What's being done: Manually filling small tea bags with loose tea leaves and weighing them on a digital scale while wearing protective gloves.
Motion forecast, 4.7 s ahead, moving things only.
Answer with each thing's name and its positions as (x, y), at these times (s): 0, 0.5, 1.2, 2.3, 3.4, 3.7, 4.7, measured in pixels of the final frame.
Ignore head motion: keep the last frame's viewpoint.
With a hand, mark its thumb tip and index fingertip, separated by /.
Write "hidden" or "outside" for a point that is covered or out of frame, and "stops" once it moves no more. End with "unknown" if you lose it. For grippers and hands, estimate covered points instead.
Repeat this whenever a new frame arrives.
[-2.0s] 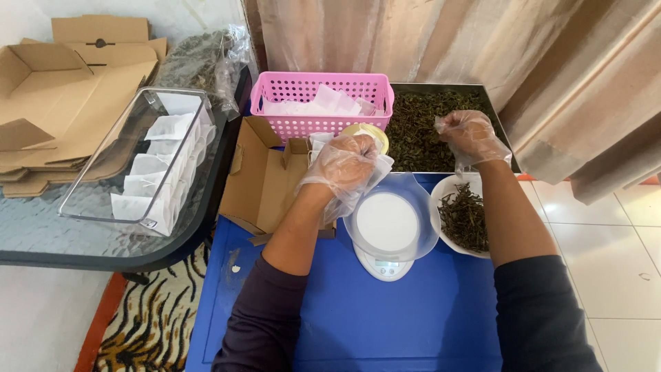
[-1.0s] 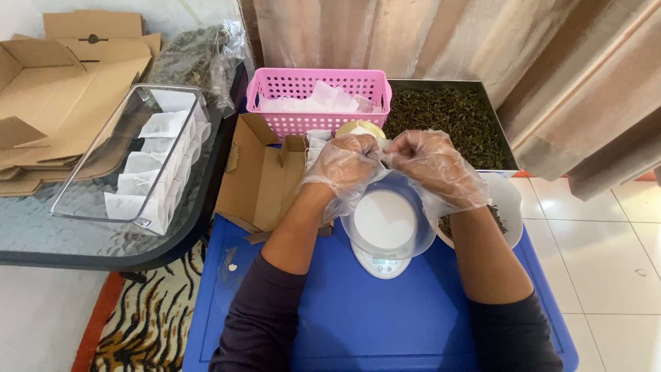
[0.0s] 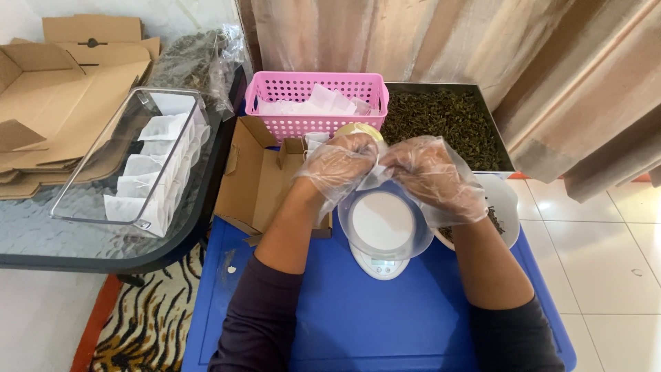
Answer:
left hand: (379, 157)/(383, 158) (378, 158)/(378, 157) (378, 167)/(376, 171) (368, 167)/(362, 165) (377, 166)/(374, 160) (375, 160)/(373, 160) (369, 160)/(374, 158)
right hand: (400, 167)/(387, 161) (398, 163)/(386, 160) (388, 176)/(382, 172) (398, 158)/(394, 155) (385, 158)/(386, 151) (405, 159)/(395, 155) (407, 166)/(393, 157)

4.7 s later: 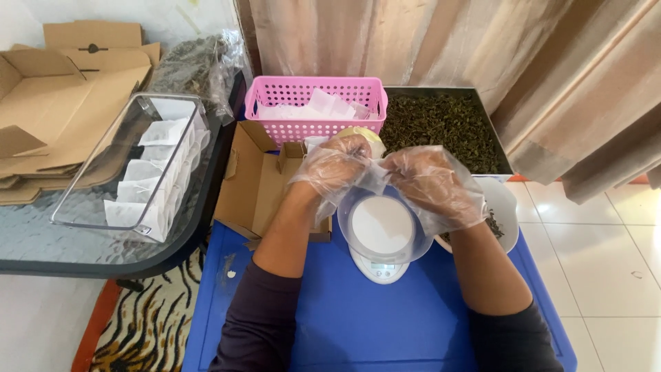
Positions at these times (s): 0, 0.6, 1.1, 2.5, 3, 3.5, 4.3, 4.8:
left hand: (369, 164)/(374, 163) (366, 159)/(365, 159) (361, 153)/(361, 155) (363, 161)/(361, 163) (358, 152)/(358, 154) (369, 157)/(363, 159) (371, 167)/(366, 166) (361, 160)/(366, 151)
right hand: (406, 170)/(392, 162) (437, 134)/(437, 134) (398, 135)/(400, 140) (388, 169)/(382, 169) (388, 175)/(375, 168) (393, 166)/(378, 169) (453, 138)/(452, 132) (425, 139)/(433, 139)

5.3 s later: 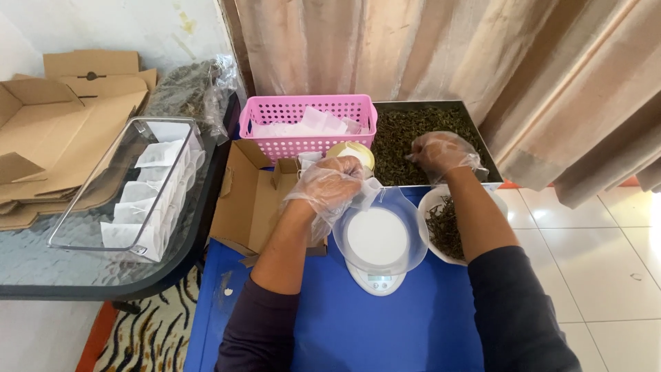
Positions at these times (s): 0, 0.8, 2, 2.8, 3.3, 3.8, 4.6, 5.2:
white filter tea bag: (368, 192) (370, 192) (375, 191) (372, 194) (372, 193) (374, 192) (375, 231) (372, 231)
left hand: (355, 181)/(353, 182) (356, 178)/(359, 179) (367, 165)/(366, 168) (360, 182)/(359, 178) (357, 183)/(364, 181) (369, 178)/(369, 176) (355, 168)/(353, 166) (355, 170)/(356, 166)
right hand: (412, 159)/(416, 160) (397, 155)/(394, 155) (385, 187)/(371, 171) (380, 188)/(375, 187) (400, 175)/(398, 184) (389, 187)/(372, 182) (386, 223)/(370, 203) (407, 216)/(395, 200)

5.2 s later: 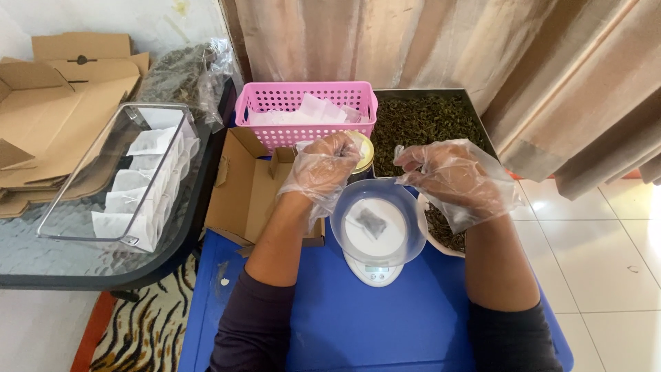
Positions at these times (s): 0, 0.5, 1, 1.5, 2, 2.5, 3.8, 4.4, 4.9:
white filter tea bag: (369, 221) (369, 221) (369, 221) (370, 221) (373, 227) (384, 195) (287, 158) stops
left hand: (352, 159)/(353, 155) (354, 160)/(353, 159) (356, 160)/(353, 159) (358, 160)/(352, 160) (357, 161)/(350, 160) (354, 158)/(353, 156) (276, 149)/(274, 147) (267, 150)/(271, 153) (317, 148)/(321, 151)
right hand: (405, 207)/(393, 190) (401, 198)/(393, 187) (380, 192)/(377, 186) (363, 213)/(348, 197) (369, 206)/(360, 193) (385, 217)/(368, 187) (392, 152)/(398, 153) (397, 152)/(398, 154) (396, 163)/(378, 157)

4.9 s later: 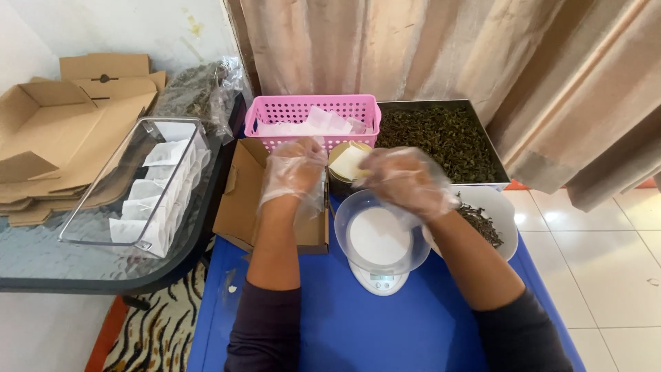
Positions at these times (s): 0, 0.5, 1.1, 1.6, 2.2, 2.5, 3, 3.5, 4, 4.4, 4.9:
white filter tea bag: (349, 161) (359, 172) (365, 165) (359, 168) (361, 178) (360, 184) (364, 189) (364, 184) (362, 185) (375, 189) (368, 183)
left hand: (317, 158)/(321, 162) (353, 167)/(351, 167) (356, 164)/(350, 130) (354, 163)/(350, 164) (357, 162)/(358, 158) (354, 168)/(354, 166) (361, 166)/(359, 168) (355, 160)/(357, 168) (350, 164)/(351, 164) (359, 165)/(360, 166) (356, 169)/(357, 171)
right hand: (388, 172)/(371, 166) (383, 159)/(377, 153) (381, 164)/(377, 161) (379, 169)/(373, 165) (383, 164)/(375, 163) (378, 164)/(370, 163) (374, 172)/(370, 169) (385, 174)/(377, 172) (377, 172)/(378, 173) (382, 173)/(383, 162) (374, 170)/(370, 166)

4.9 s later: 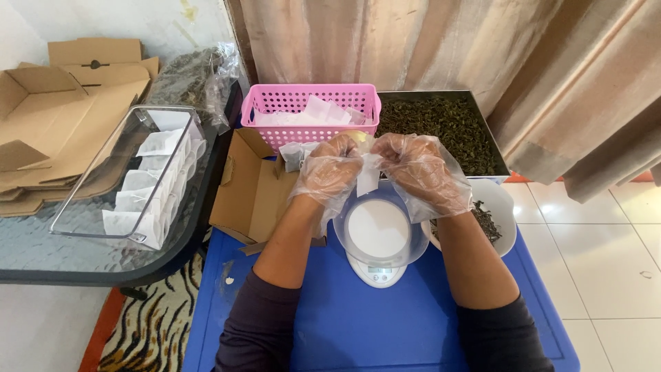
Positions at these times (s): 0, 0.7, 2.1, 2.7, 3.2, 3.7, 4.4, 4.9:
white filter tea bag: (369, 174) (367, 158) (366, 164) (367, 166) (362, 173) (366, 167) (366, 175) (365, 174)
left hand: (356, 159)/(357, 161) (354, 157)/(353, 147) (357, 156)/(358, 158) (353, 147)/(351, 150) (351, 164)/(345, 160) (363, 162)/(366, 138) (350, 166)/(357, 160) (360, 163)/(358, 160)
right hand: (375, 160)/(370, 156) (383, 153)/(379, 150) (375, 163)/(372, 169) (371, 159)/(365, 166) (390, 153)/(365, 157) (371, 162)/(366, 159) (373, 179)/(376, 183) (376, 182)/(369, 185)

